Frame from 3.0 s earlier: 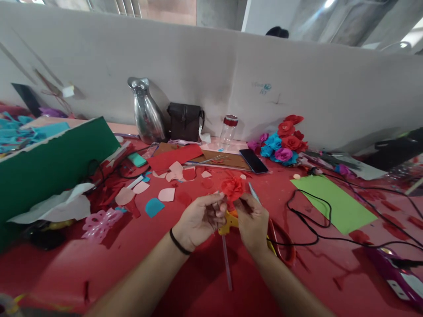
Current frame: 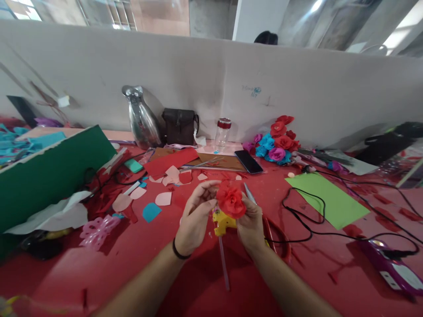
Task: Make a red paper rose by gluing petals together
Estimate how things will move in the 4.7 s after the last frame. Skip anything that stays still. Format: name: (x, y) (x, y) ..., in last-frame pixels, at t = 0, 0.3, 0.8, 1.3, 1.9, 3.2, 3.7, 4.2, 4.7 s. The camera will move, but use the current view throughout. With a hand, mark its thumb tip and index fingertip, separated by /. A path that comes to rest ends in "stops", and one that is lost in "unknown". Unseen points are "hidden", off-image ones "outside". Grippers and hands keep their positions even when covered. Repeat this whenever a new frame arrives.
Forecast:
red paper rose: (231, 199) (230, 200) (222, 186) (218, 187) (219, 187) (135, 161) (144, 160) (197, 171) (208, 177)
red paper petal: (186, 177) (186, 177) (186, 177) (186, 177) (186, 177) (186, 177) (184, 180) (213, 185) (220, 185)
left hand: (218, 201)/(218, 185) (219, 198)/(219, 188) (226, 201)/(221, 200) (224, 200)/(217, 202) (225, 199)/(219, 202) (144, 168)/(142, 175) (152, 167)/(149, 175) (202, 183)/(195, 184) (215, 191)/(208, 190)
right hand: (227, 207)/(227, 200) (226, 207)/(225, 202) (223, 201)/(221, 200) (222, 201)/(220, 200) (223, 201)/(219, 198) (188, 186)/(187, 185) (186, 190)/(184, 191) (207, 193)/(213, 189) (220, 194)/(221, 191)

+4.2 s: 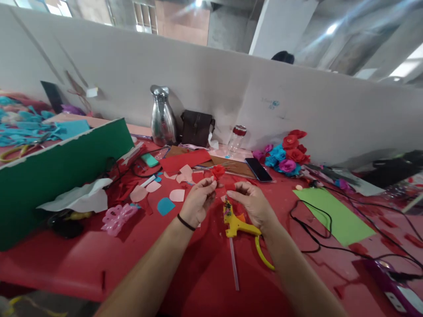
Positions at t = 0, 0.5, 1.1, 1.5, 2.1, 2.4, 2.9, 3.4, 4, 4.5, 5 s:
red paper rose: (217, 172) (228, 179) (234, 182) (231, 179) (233, 182) (232, 183) (229, 181) (230, 182) (234, 180) (237, 182) (218, 167)
red paper petal: (229, 187) (235, 187) (236, 197) (237, 194) (238, 191) (237, 191) (239, 199) (239, 200) (245, 190) (240, 198) (263, 186)
left hand: (221, 183)/(214, 184) (234, 192)/(226, 190) (235, 193)/(228, 195) (233, 191)/(225, 191) (237, 198)/(232, 198) (237, 199)/(232, 200) (237, 200)/(228, 201) (237, 202)/(229, 201) (237, 193)/(230, 193) (231, 194)/(232, 189) (217, 180)/(214, 177)
right hand: (227, 193)/(231, 191) (236, 196)/(237, 194) (242, 197)/(240, 198) (239, 196)/(239, 193) (238, 198)/(242, 184) (241, 198)/(244, 184) (244, 203)/(239, 199) (245, 200)/(240, 204) (247, 190)/(248, 184) (246, 200)/(236, 196) (261, 188)/(264, 183)

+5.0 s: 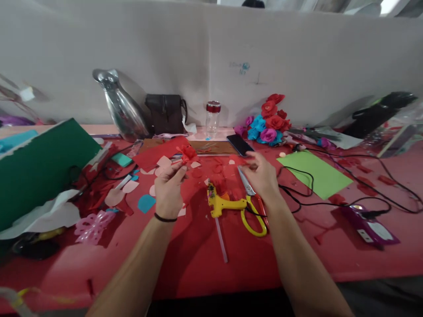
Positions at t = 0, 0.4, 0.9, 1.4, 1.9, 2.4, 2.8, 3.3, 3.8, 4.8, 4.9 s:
red paper rose: (187, 153) (174, 145) (157, 148) (134, 147) (171, 151) (180, 157) (180, 157) (180, 157) (179, 157) (180, 165) (180, 166)
red paper petal: (177, 166) (177, 166) (177, 166) (172, 165) (186, 169) (199, 178) (200, 179) (199, 179) (200, 178) (204, 179) (204, 179)
left hand: (189, 167)/(186, 165) (176, 163)/(173, 162) (160, 161)/(157, 161) (143, 161)/(140, 161) (184, 166)/(180, 167) (194, 173)/(191, 173) (195, 174)/(193, 171) (196, 174)/(194, 170) (193, 175)/(192, 171) (204, 180)/(202, 176) (203, 180)/(202, 176)
right hand: (239, 165)/(243, 159) (234, 175)/(230, 178) (208, 161)/(205, 163) (178, 170)/(177, 170) (189, 174)/(191, 166) (206, 178)/(204, 174) (205, 178)/(206, 178) (205, 179)/(205, 180) (205, 179)/(207, 180) (207, 181)/(205, 180) (207, 182)/(205, 180)

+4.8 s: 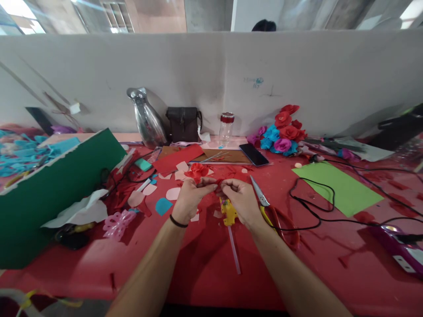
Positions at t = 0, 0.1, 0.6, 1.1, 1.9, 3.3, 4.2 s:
red paper rose: (197, 172) (197, 172) (196, 172) (185, 166) (206, 164) (228, 174) (219, 176)
red paper petal: (219, 186) (219, 186) (217, 186) (218, 186) (231, 173) (224, 179) (216, 183)
left hand: (219, 187)/(217, 183) (218, 186)/(217, 183) (216, 186)/(214, 182) (199, 175)/(195, 171) (210, 175)/(210, 180) (223, 191)/(224, 186) (218, 183)/(215, 184)
right hand: (221, 187)/(220, 187) (222, 189)/(220, 187) (220, 188)/(218, 187) (227, 186)/(229, 186) (236, 174)/(236, 175) (227, 182)/(229, 185) (218, 188)/(218, 185)

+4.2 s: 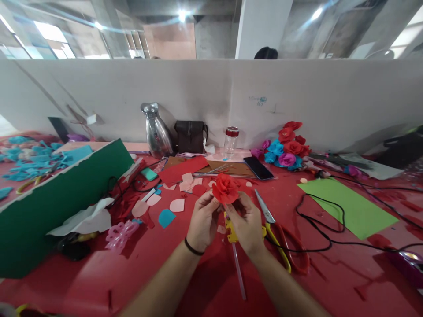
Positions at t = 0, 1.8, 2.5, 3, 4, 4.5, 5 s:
red paper rose: (225, 189) (238, 202) (238, 203) (226, 183) (224, 182) (224, 184) (225, 187)
red paper petal: (226, 199) hidden hidden (221, 191) (215, 187) (217, 191) (223, 196)
left hand: (225, 197)/(222, 198) (231, 206)/(237, 205) (231, 207)/(233, 209) (229, 200)/(228, 195) (220, 190)/(220, 191) (219, 199)/(213, 189) (222, 196)/(216, 191)
right hand: (224, 202)/(224, 199) (225, 208)/(224, 210) unknown

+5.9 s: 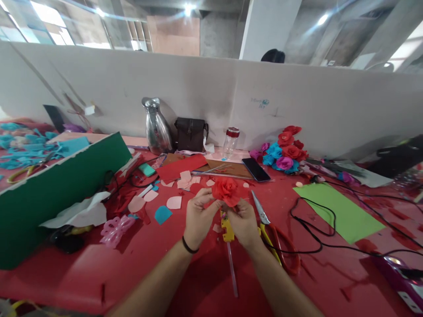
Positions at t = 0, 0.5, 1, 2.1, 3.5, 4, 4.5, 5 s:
red paper rose: (227, 191) (218, 190) (219, 184) (231, 179) (177, 196) (170, 189) (186, 183) (197, 196)
red paper petal: (219, 198) (218, 200) (216, 190) (194, 210) (201, 223) stops
yellow hot glue gun: (228, 230) (228, 230) (228, 230) (228, 230) (231, 232) (254, 195) (293, 197) (277, 201)
left hand: (224, 199)/(227, 198) (221, 198)/(222, 195) (224, 197)/(223, 200) (201, 217)/(202, 226) (184, 218)/(181, 216) (182, 207)/(173, 211) (194, 206)/(186, 206) (201, 222)/(194, 217)
right hand: (221, 203)/(217, 200) (221, 203)/(219, 201) (220, 200)/(217, 201) (230, 199)/(229, 197) (245, 234)/(237, 215) (252, 203)/(254, 195) (279, 193)/(277, 196) (270, 199)/(262, 203)

